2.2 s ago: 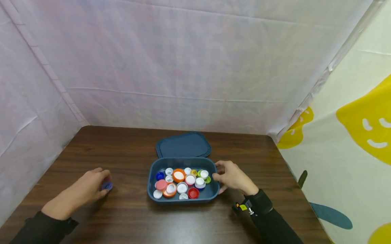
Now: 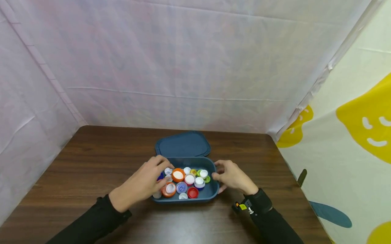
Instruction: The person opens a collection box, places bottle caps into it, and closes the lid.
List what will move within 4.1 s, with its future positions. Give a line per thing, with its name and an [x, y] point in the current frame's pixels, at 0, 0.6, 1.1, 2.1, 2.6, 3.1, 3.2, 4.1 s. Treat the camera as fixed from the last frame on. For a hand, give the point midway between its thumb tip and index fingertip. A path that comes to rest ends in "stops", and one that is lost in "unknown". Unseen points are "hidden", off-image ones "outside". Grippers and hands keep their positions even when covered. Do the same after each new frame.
light blue bottle cap: [181, 188] [181, 188] [181, 188] [176, 182] [185, 182] [187, 182] [178, 182] [181, 187]
blue plastic box: [183, 181] [183, 181] [183, 181] [178, 174] [188, 175] [186, 176] [172, 176] [183, 181]
left hand: [170, 174] [152, 169] [152, 171] [150, 164] [154, 165] [152, 166] [144, 168] unknown

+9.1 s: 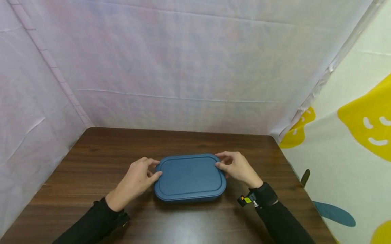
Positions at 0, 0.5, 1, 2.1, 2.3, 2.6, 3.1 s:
left hand: [160, 169] [162, 168] [162, 166] [178, 163] [184, 165] [185, 166] unknown
right hand: [214, 161] [214, 163] [214, 161] [207, 156] [202, 160] [202, 161] unknown

